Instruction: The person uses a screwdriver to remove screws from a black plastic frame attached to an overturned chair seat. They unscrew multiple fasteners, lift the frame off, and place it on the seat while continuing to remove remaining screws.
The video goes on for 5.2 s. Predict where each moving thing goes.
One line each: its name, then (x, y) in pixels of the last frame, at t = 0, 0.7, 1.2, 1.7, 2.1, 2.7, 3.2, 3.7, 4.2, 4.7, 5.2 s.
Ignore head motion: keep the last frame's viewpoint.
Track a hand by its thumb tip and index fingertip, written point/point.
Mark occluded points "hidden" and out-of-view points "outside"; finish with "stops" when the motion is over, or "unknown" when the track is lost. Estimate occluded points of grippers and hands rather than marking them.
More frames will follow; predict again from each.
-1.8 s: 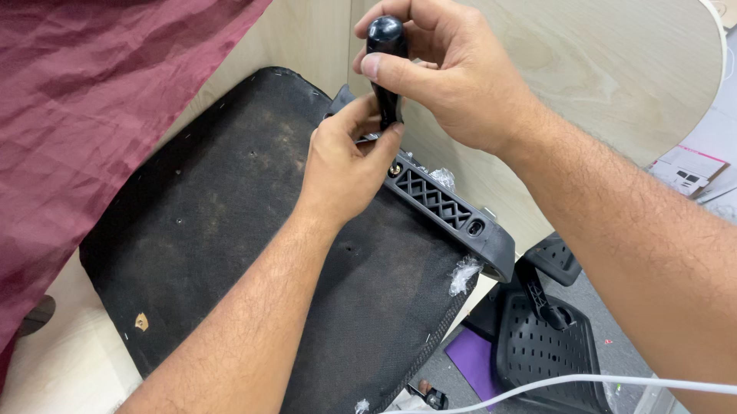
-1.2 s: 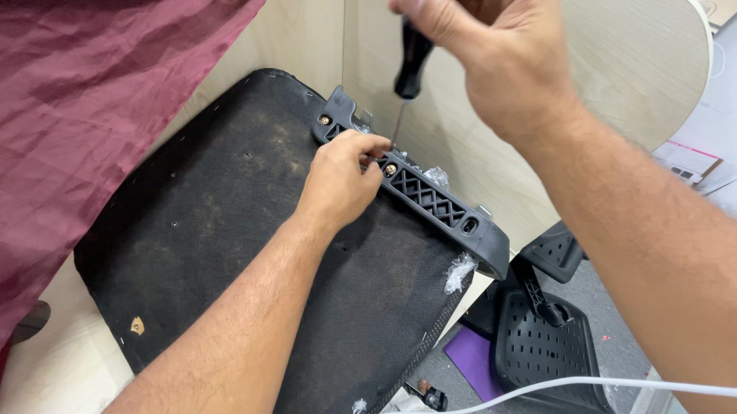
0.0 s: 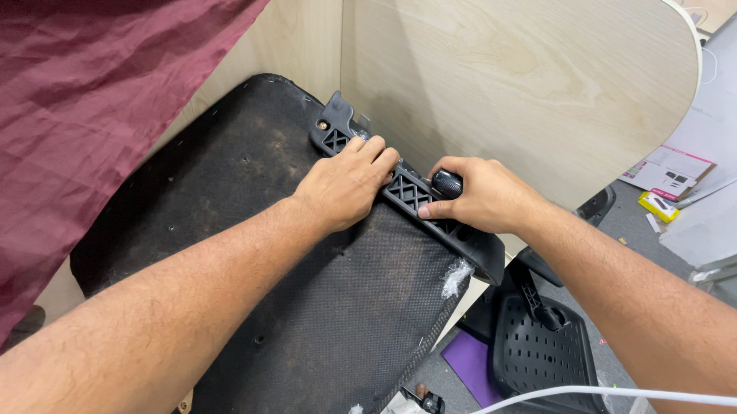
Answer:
black-handled screwdriver: (447, 184) (444, 183) (441, 187) (430, 189) (428, 192) (413, 84) (377, 98) (375, 97) (374, 87) (373, 96) (370, 101)
brass screw: hidden hidden hidden hidden (383, 176) (367, 175) stops
black plastic lattice frame: (410, 195) (409, 195) (407, 199) (405, 197) (401, 197) (390, 197) stops
left hand: (385, 178)/(388, 163) (380, 182)/(384, 168) (383, 183)/(384, 170) (388, 180)/(379, 169) (383, 176)/(382, 166) (363, 187)/(337, 168) (362, 190)/(339, 169) (363, 189)/(339, 168) (363, 189)/(339, 167) (361, 190)/(348, 170) (360, 189)/(361, 173)
right hand: (420, 216)/(431, 186) (420, 217)/(433, 189) (416, 228)/(432, 191) (422, 234)/(432, 183) (408, 244)/(428, 190) (428, 11)/(416, 23) (366, 59)/(371, 38) (359, 57)/(367, 30) (342, 89)/(365, 40) (371, 72)/(367, 22) (366, 58)/(355, 33)

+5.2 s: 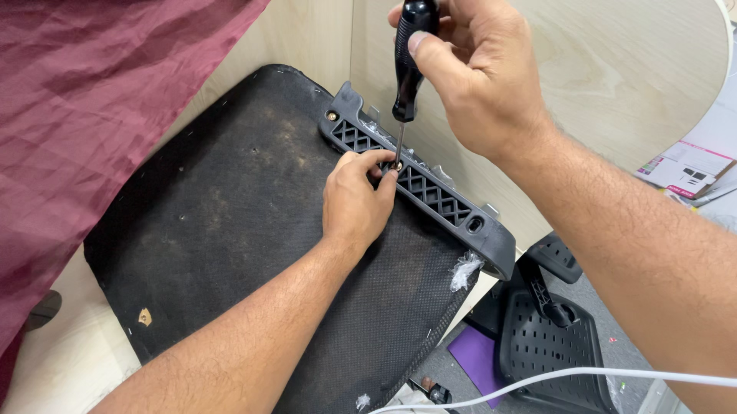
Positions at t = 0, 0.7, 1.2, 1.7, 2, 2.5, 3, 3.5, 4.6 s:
black-handled screwdriver: (408, 80) (402, 87) (402, 77) (402, 80) (403, 84) (543, 86) (478, 185) (468, 188) (467, 187)
brass screw: (397, 166) (398, 166) (398, 167) (398, 166) (398, 166) (407, 169) (413, 170) hidden hidden
left hand: (392, 177)/(393, 160) (394, 176)/(394, 163) (394, 176)/(393, 161) (394, 176)/(394, 164) (395, 175)/(394, 163) (407, 172)/(412, 163) (414, 171)/(409, 161) (421, 165)/(401, 163) (419, 167)/(400, 160)
right hand: (406, 35)/(395, 8) (385, 54)/(393, 11) (397, 57)/(399, 21) (394, 48)/(398, 15) (393, 58)/(398, 18) (516, 25)/(517, 28) (447, 228)/(464, 167) (443, 244)/(454, 171) (441, 243)/(454, 174)

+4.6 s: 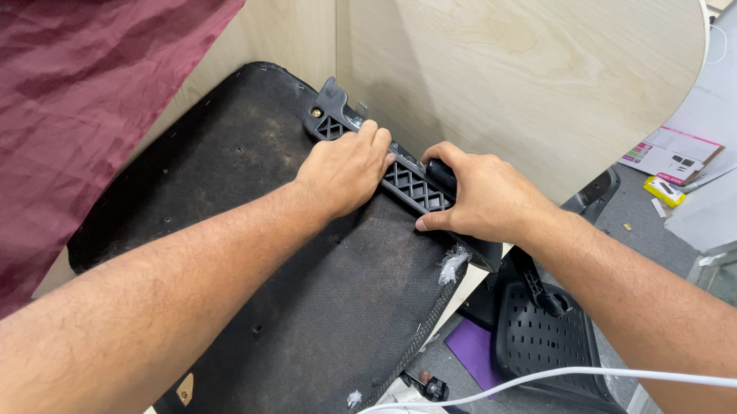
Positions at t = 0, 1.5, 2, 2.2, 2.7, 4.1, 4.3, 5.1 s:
black-handled screwdriver: (440, 175) (437, 172) (434, 169) (427, 165) (424, 163) (440, 179) (445, 188) (317, 44)
brass screw: hidden hidden (147, 288) (88, 379) (104, 402) hidden hidden hidden
black plastic lattice frame: (404, 182) (399, 180) (397, 173) (392, 169) (389, 169) (412, 195) (413, 202) (407, 201)
black chair seat: (259, 236) (259, 236) (259, 236) (259, 236) (259, 236) (268, 266) stops
left hand: (392, 157)/(373, 150) (365, 133)/(351, 150) (130, 283)/(139, 299) (77, 374)/(74, 385) (99, 386)/(96, 401) (158, 296)/(85, 309) (157, 291)/(89, 297) (342, 148)/(306, 117)
right hand: (416, 231)/(427, 163) (415, 227)/(424, 163) (413, 220)/(419, 154) (408, 216)/(415, 151) (406, 215)/(411, 150) (405, 208)/(425, 176) (407, 212)/(427, 180) outside/(311, 0)

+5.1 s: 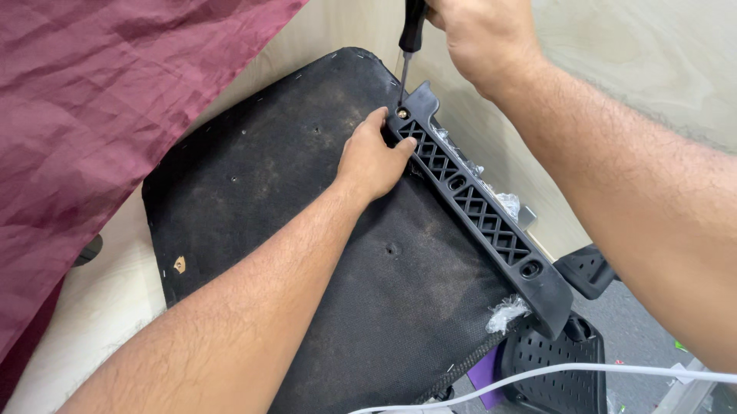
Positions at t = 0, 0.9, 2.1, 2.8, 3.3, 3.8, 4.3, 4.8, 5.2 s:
black-handled screwdriver: (411, 34) (418, 42) (383, 33) (388, 32) (383, 33) (387, 32) (383, 28) (374, 42) (370, 36)
left hand: (411, 140)/(381, 107) (410, 140)/(385, 112) (403, 39)/(384, 36) (409, 39)/(386, 29) (408, 42)/(377, 37) (406, 40)/(388, 31) (412, 39)/(385, 29) (393, 29)/(375, 41) (404, 31)/(380, 35)
right hand: outside outside/(410, 3) outside/(377, 10) outside/(374, 6) outside/(371, 8) outside/(368, 9) outside/(373, 3) (436, 169)/(426, 157) (438, 169)/(427, 156)

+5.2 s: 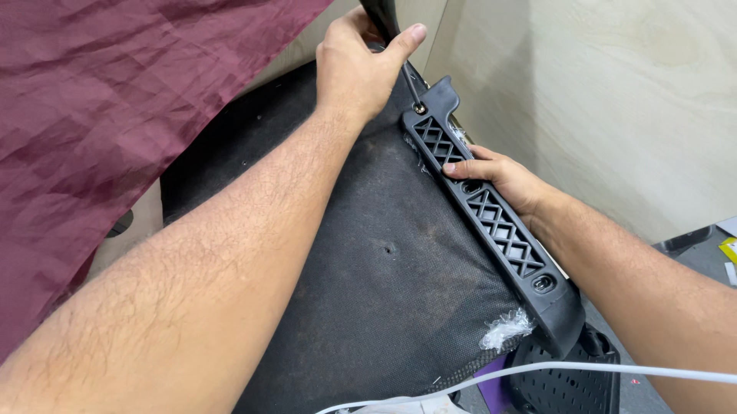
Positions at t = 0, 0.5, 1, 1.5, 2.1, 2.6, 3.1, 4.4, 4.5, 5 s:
black-handled screwdriver: (388, 29) (416, 21) (406, 25) (402, 28) (368, 37) (408, 28) (403, 26) (403, 31) (385, 32) (398, 27)
left hand: (424, 26)/(398, 28) (440, 31)/(439, 25) (410, 23)/(412, 13) (428, 37)/(404, 22) (409, 40)/(380, 47) (424, 36)/(401, 31) (427, 32)/(426, 23) (424, 32)/(401, 30) (420, 32)/(377, 38) (414, 33)/(408, 28)

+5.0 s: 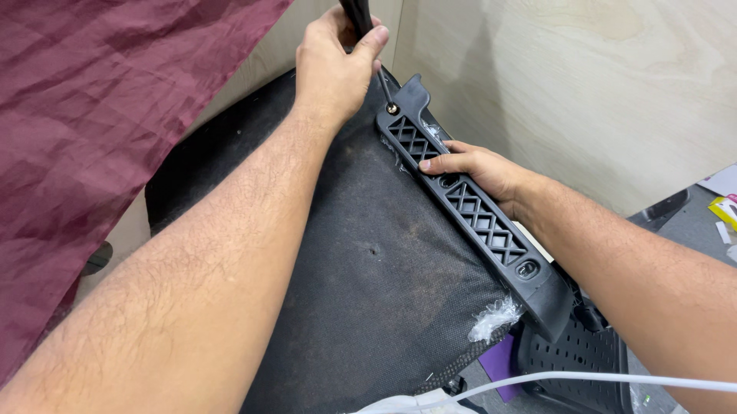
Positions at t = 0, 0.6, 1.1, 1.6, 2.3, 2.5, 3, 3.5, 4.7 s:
left hand: (380, 32)/(374, 27) (385, 26)/(365, 11) (383, 30)/(364, 21) (382, 34)/(364, 25) (384, 26)/(347, 32) (377, 23)/(360, 3) (376, 29)/(370, 22) (369, 25)/(359, 0) (384, 32)/(362, 24)

